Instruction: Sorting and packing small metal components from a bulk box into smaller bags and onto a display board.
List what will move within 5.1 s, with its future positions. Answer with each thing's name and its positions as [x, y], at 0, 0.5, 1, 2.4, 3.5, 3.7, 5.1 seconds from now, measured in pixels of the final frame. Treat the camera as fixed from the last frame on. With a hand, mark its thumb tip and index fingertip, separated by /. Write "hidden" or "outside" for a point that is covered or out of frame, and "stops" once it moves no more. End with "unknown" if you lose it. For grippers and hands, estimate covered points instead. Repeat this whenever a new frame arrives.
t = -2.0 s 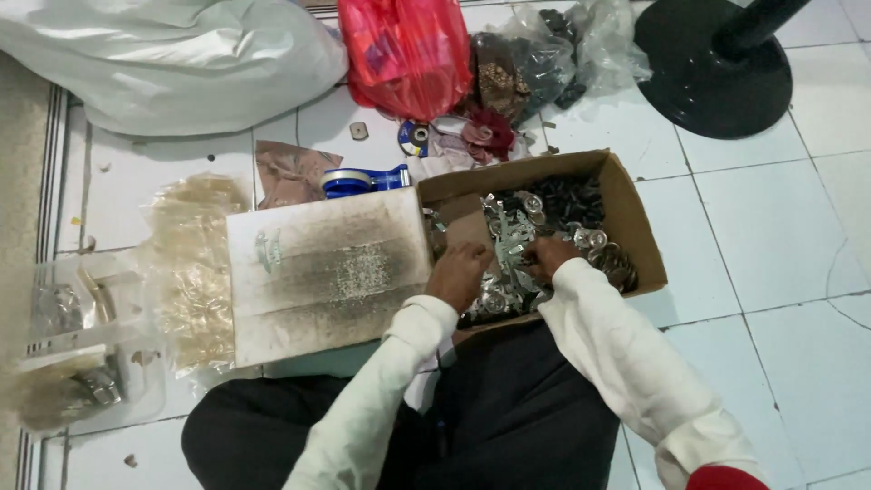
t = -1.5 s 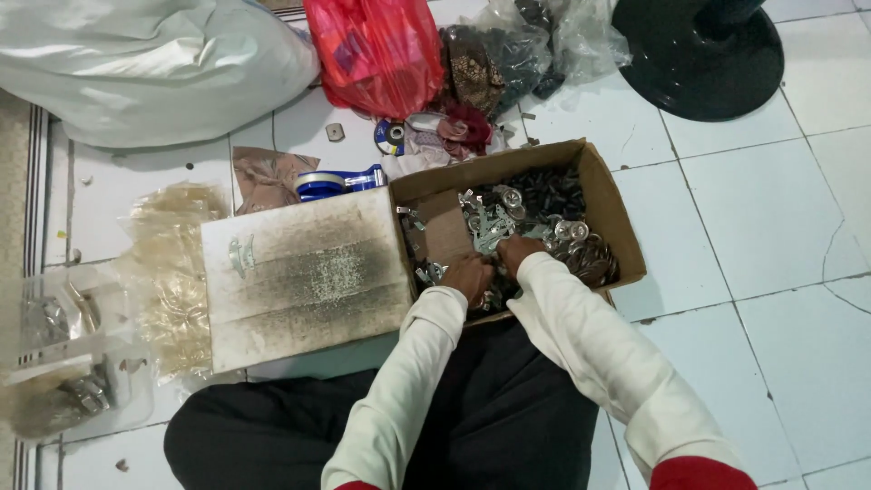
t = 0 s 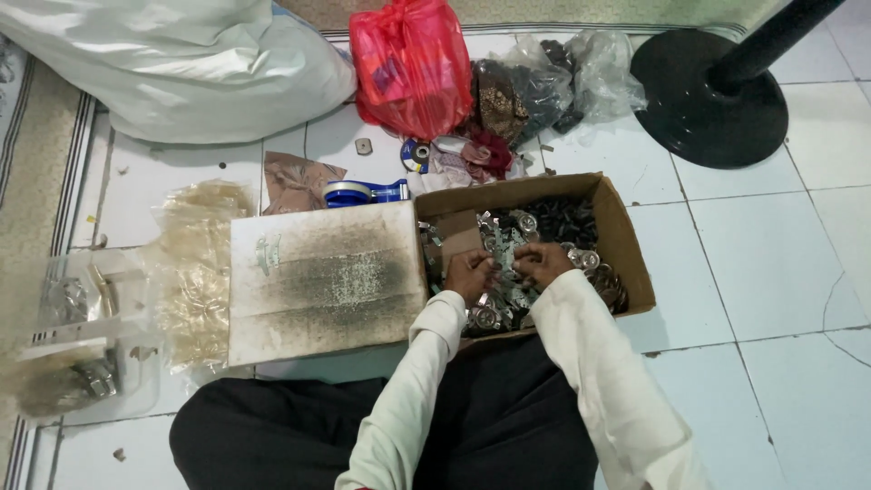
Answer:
flat silver metal plate: [493, 267] [495, 258] [482, 248] [289, 246] stops
flat silver metal plate: [517, 261] [506, 255] [506, 244] [297, 245] stops
left hand: [493, 262]/[496, 259] [498, 260]/[498, 251] [485, 251]/[478, 240] [288, 255]/[283, 251] [496, 282]/[496, 283] [500, 286]/[502, 282] [504, 258]/[497, 256]
right hand: [514, 265]/[511, 255] [507, 256]/[507, 247] [506, 248]/[510, 239] [306, 255]/[303, 238] [543, 270]/[531, 250] [541, 270]/[532, 251] [523, 252]/[522, 245]

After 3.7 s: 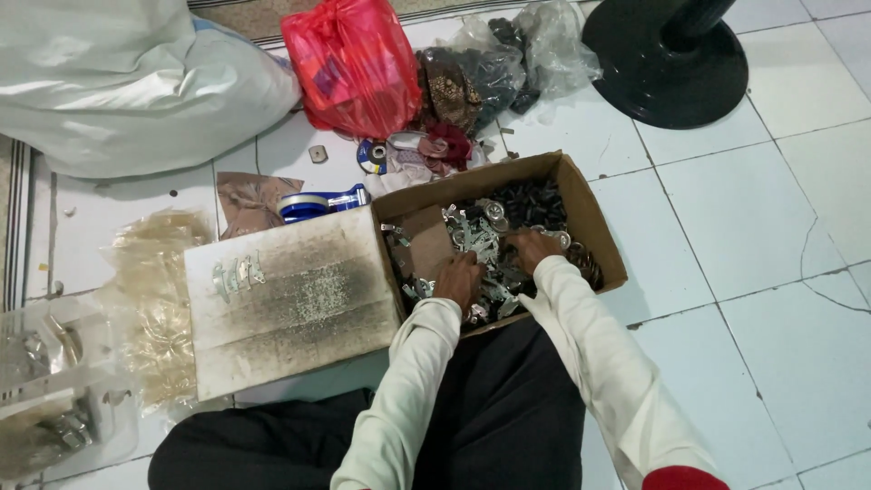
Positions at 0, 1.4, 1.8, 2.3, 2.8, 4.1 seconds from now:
flat silver metal plate: hidden [468, 252] [458, 256] [357, 254] [277, 263] [275, 266]
flat silver metal plate: hidden [486, 244] [492, 243] [446, 230] [314, 251] [295, 261]
left hand: [476, 282]/[477, 277] [470, 256]/[464, 254] [464, 260]/[457, 248] [359, 258]/[349, 251] [283, 278]/[268, 276] [273, 281]/[270, 265]
right hand: [516, 259]/[505, 241] [491, 246]/[490, 239] [488, 244]/[488, 233] [445, 237]/[452, 227] [314, 257]/[302, 250] [302, 286]/[301, 254]

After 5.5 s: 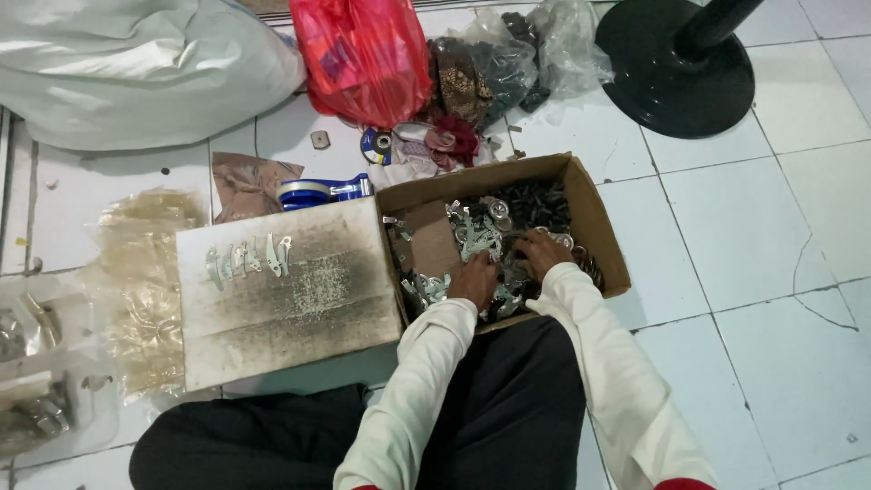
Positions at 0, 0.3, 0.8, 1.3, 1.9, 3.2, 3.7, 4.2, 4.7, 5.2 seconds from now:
flat silver metal plate: hidden hidden [477, 250] [487, 261] [489, 249] [476, 254] [320, 263] [296, 254] stops
flat silver metal plate: hidden hidden [506, 247] [509, 246] [508, 246] [503, 243] [366, 254] [318, 242] [305, 244] [307, 249]
left hand: [499, 263]/[494, 259] [493, 269]/[494, 267] [476, 246]/[478, 240] [487, 252]/[486, 250] [490, 252]/[485, 246] [486, 253]/[484, 249] [312, 266]/[312, 263] [282, 262]/[275, 255] [299, 274]/[297, 265] [404, 252]/[403, 249]
right hand: [520, 260]/[515, 244] [515, 258]/[512, 244] [502, 247]/[506, 242] [505, 244]/[505, 241] [508, 245]/[511, 239] [503, 244]/[508, 235] [366, 264]/[368, 252] [317, 250]/[317, 231] [310, 264]/[302, 241] [450, 223]/[445, 211]

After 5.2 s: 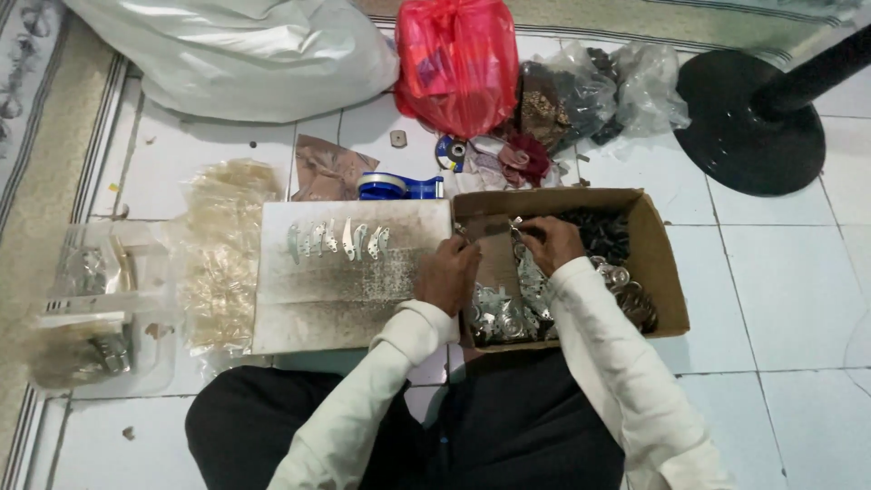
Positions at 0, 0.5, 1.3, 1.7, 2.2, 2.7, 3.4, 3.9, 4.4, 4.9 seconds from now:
flat silver metal plate: hidden hidden hidden hidden [546, 263] [543, 258] [397, 239] stops
flat silver metal plate: hidden hidden hidden hidden [567, 268] [560, 255] [425, 233] [405, 234] stops
left hand: [480, 255]/[479, 253] [524, 283]/[525, 278] [537, 280]/[535, 277] [536, 280]/[537, 275] [547, 264]/[546, 255] [547, 257]/[542, 254] [396, 248]/[393, 245] [386, 247]/[382, 238] [420, 248]/[421, 243] [532, 276]/[532, 271]
right hand: [523, 236]/[520, 224] [576, 292]/[569, 273] [565, 292]/[570, 275] [562, 291]/[564, 278] [563, 268]/[564, 263] [565, 257]/[565, 246] [427, 242]/[418, 226] [417, 241]/[408, 222] [466, 223]/[460, 209] [559, 287]/[559, 274]

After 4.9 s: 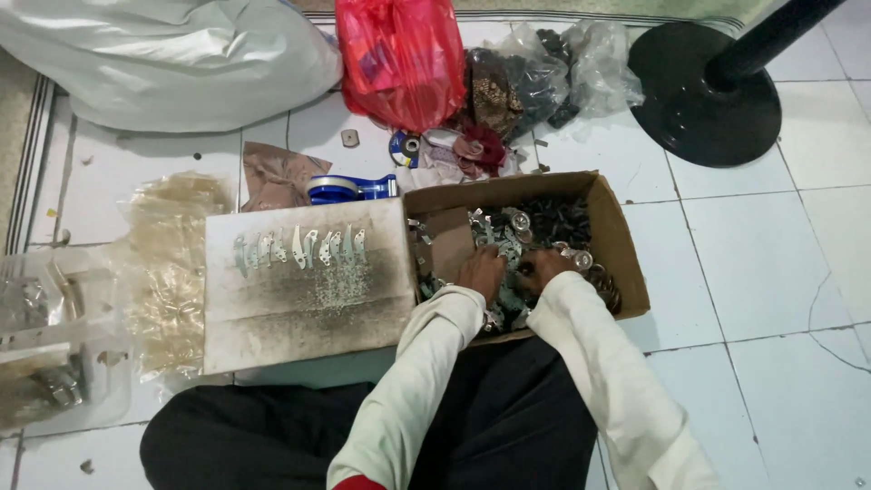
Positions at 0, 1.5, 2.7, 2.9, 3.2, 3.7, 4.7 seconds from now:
flat silver metal plate: hidden hidden [458, 251] [404, 253] [375, 245] stops
flat silver metal plate: hidden hidden [512, 239] [472, 233] [390, 237] [387, 238] [381, 246]
left hand: [496, 271]/[495, 266] [497, 270]/[499, 262] [460, 250]/[461, 248] [404, 253]/[405, 251] [375, 252]/[372, 251] [365, 256]/[359, 250] [469, 268]/[471, 262]
right hand: [521, 280]/[521, 266] [524, 257]/[520, 251] [515, 245]/[517, 233] [473, 242]/[479, 227] [396, 248]/[395, 239] [392, 243]/[389, 235] [504, 255]/[495, 240]

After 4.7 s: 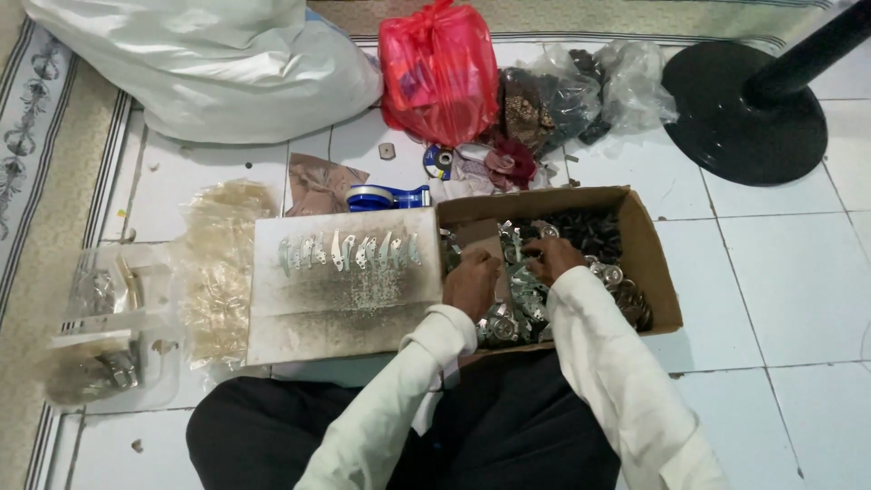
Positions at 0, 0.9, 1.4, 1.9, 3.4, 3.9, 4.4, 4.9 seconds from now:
flat silver metal plate: hidden hidden hidden hidden [517, 255] [498, 264] [488, 269] [413, 279]
flat silver metal plate: hidden hidden hidden hidden [533, 253] [513, 261] [506, 263] [483, 272]
left hand: [497, 271]/[499, 265] [512, 257]/[517, 263] [515, 263]/[499, 236] [509, 261]/[504, 244] [520, 249]/[521, 254] [496, 264]/[499, 260] [487, 270]/[482, 261] [409, 281]/[409, 271]
right hand: [531, 261]/[523, 246] [530, 285]/[536, 277] [527, 280]/[531, 275] [533, 283]/[531, 276] [532, 267]/[538, 246] [509, 271]/[515, 265] [504, 270]/[510, 261] [482, 278]/[490, 266]

